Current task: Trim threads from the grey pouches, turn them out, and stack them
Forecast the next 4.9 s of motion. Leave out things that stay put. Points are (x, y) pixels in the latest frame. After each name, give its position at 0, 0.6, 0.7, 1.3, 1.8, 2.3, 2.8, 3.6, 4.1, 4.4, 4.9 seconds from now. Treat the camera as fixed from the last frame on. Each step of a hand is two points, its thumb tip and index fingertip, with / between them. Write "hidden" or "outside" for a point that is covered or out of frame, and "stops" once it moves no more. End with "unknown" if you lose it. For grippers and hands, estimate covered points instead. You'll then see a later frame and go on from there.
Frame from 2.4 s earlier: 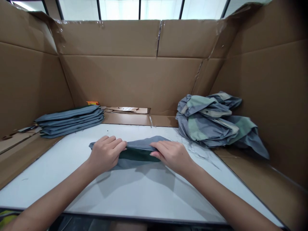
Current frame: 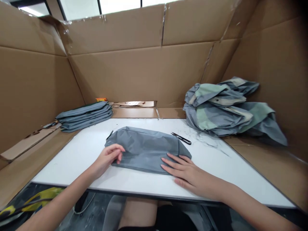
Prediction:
grey pouch with dark green panel: (147, 150) (152, 155) (151, 155) (148, 158) (150, 162) (149, 163) (150, 164) (141, 141) (145, 143) (143, 144) (146, 146)
left hand: (117, 149)/(120, 152) (132, 131)/(132, 131) (130, 132)/(130, 134) (128, 135)/(123, 142) (133, 140)/(130, 145) (144, 139)/(140, 142) (138, 146)/(132, 148) (127, 130)/(122, 133) (130, 146)/(127, 140) (124, 139)/(128, 138) (121, 151)/(125, 152)
right hand: (175, 180)/(162, 168) (175, 144)/(176, 147) (176, 145)/(182, 152) (175, 144)/(173, 142) (174, 144)/(175, 145) (163, 139)/(162, 142) (168, 139)/(168, 143) (167, 141)/(164, 139) (162, 139)/(158, 137) (161, 139)/(166, 144) (165, 151)/(160, 150)

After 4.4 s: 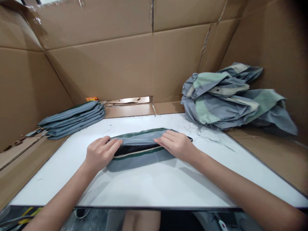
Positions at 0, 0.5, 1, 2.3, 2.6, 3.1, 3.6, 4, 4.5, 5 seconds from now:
grey pouch with dark green panel: (139, 148) (142, 150) (140, 150) (140, 151) (141, 152) (146, 160) (148, 162) (145, 160) (145, 151) (123, 138)
left hand: (116, 144)/(121, 143) (112, 158)/(117, 159) (118, 174)/(119, 170) (118, 173)/(123, 167) (120, 175)/(131, 166) (130, 153)/(133, 155) (138, 183)/(140, 150) (88, 146)/(99, 139) (100, 166)/(105, 149) (100, 147)/(96, 142)
right hand: (158, 141)/(165, 146) (164, 154)/(159, 153) (179, 145)/(165, 145) (176, 153)/(164, 150) (177, 164)/(163, 157) (153, 165)/(146, 150) (167, 170)/(156, 151) (171, 151)/(162, 150) (141, 166)/(124, 163) (141, 140)/(124, 137)

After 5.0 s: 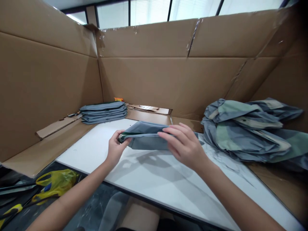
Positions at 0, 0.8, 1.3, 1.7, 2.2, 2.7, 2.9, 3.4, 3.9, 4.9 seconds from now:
grey pouch with dark green panel: (152, 136) (170, 133) (153, 136) (156, 139) (159, 143) (157, 143) (159, 145) (159, 144) (159, 147) (164, 138)
left hand: (131, 138)/(127, 133) (146, 144)/(135, 133) (143, 135)/(142, 131) (125, 142)/(123, 138) (135, 152)/(154, 147) (135, 154)/(152, 148) (133, 154)/(150, 150) (129, 159)/(140, 149) (123, 150)/(125, 153) (115, 148)/(122, 146)
right hand: (167, 141)/(157, 134) (135, 138)/(136, 141) (151, 120)/(156, 125) (173, 127)/(182, 131) (170, 130)/(172, 135) (169, 130)/(172, 136) (174, 131)/(179, 137) (181, 146)/(174, 135) (193, 151)/(194, 157) (203, 154)/(204, 155)

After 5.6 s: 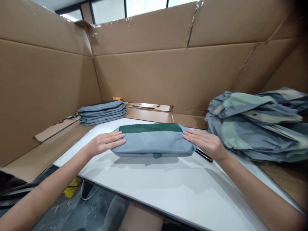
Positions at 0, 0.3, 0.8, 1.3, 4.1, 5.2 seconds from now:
grey pouch with dark green panel: (153, 139) (125, 106) (101, 101) stops
inside-out grey pouch: hidden hidden hidden hidden (158, 134) (153, 151)
black thread snips: (204, 155) (204, 155) (204, 155) (204, 155) (204, 155) (196, 130)
left hand: (114, 143)/(124, 143) (93, 115)/(103, 114) (78, 109)/(85, 106) (109, 112)/(115, 109) (152, 116)/(155, 117) (147, 120)/(148, 125)
right hand: (193, 141)/(183, 138) (159, 102)/(151, 103) (129, 118)/(125, 112) (139, 133)/(131, 131) unknown

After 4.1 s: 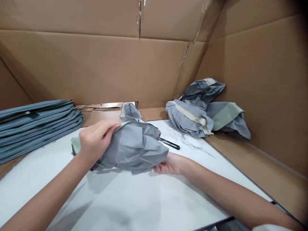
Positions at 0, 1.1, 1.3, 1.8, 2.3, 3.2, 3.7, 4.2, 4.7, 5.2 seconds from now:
inside-out grey pouch: (128, 146) (126, 168) (129, 184) (131, 186) (131, 185) (128, 187) (131, 194) (133, 193) (133, 195) (130, 195)
black thread snips: (169, 143) (161, 125) (149, 139) (143, 148) (140, 149) (145, 139) (147, 147) (149, 162) (156, 171) (145, 175)
left hand: (114, 125)/(118, 126) (109, 130)/(113, 135) (117, 136)/(119, 142) (120, 141)/(123, 147) (119, 144)/(123, 145) (106, 124)/(105, 133) (118, 163)/(126, 151) (131, 173)/(131, 178) (127, 164)/(128, 170) (126, 160)/(126, 166)

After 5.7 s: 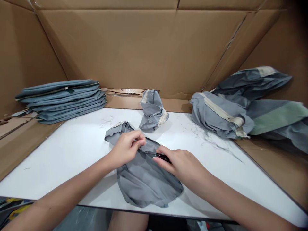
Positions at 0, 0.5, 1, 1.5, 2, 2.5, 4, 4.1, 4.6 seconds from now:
inside-out grey pouch: (145, 170) (145, 170) (144, 170) (141, 164) (141, 163) (141, 163) (141, 163) (141, 163) (172, 168)
black thread snips: (160, 156) (153, 152) (148, 148) (152, 148) (149, 144) (157, 160) (170, 155) (185, 156) (204, 167)
left hand: (142, 140)/(141, 146) (141, 138)/(140, 144) (140, 139)/(139, 144) (136, 132)/(134, 139) (121, 118)/(120, 124) (105, 117)/(103, 119) (105, 117)/(103, 112) (111, 123)/(107, 110) (128, 132)/(131, 135)
right hand: (156, 159)/(158, 156) (152, 153)/(155, 155) (144, 152)/(147, 150) (149, 149)/(152, 151) (146, 148)/(149, 148) (162, 158)/(155, 159) (175, 158)/(169, 152) (186, 160)/(180, 154) (198, 167)/(199, 171)

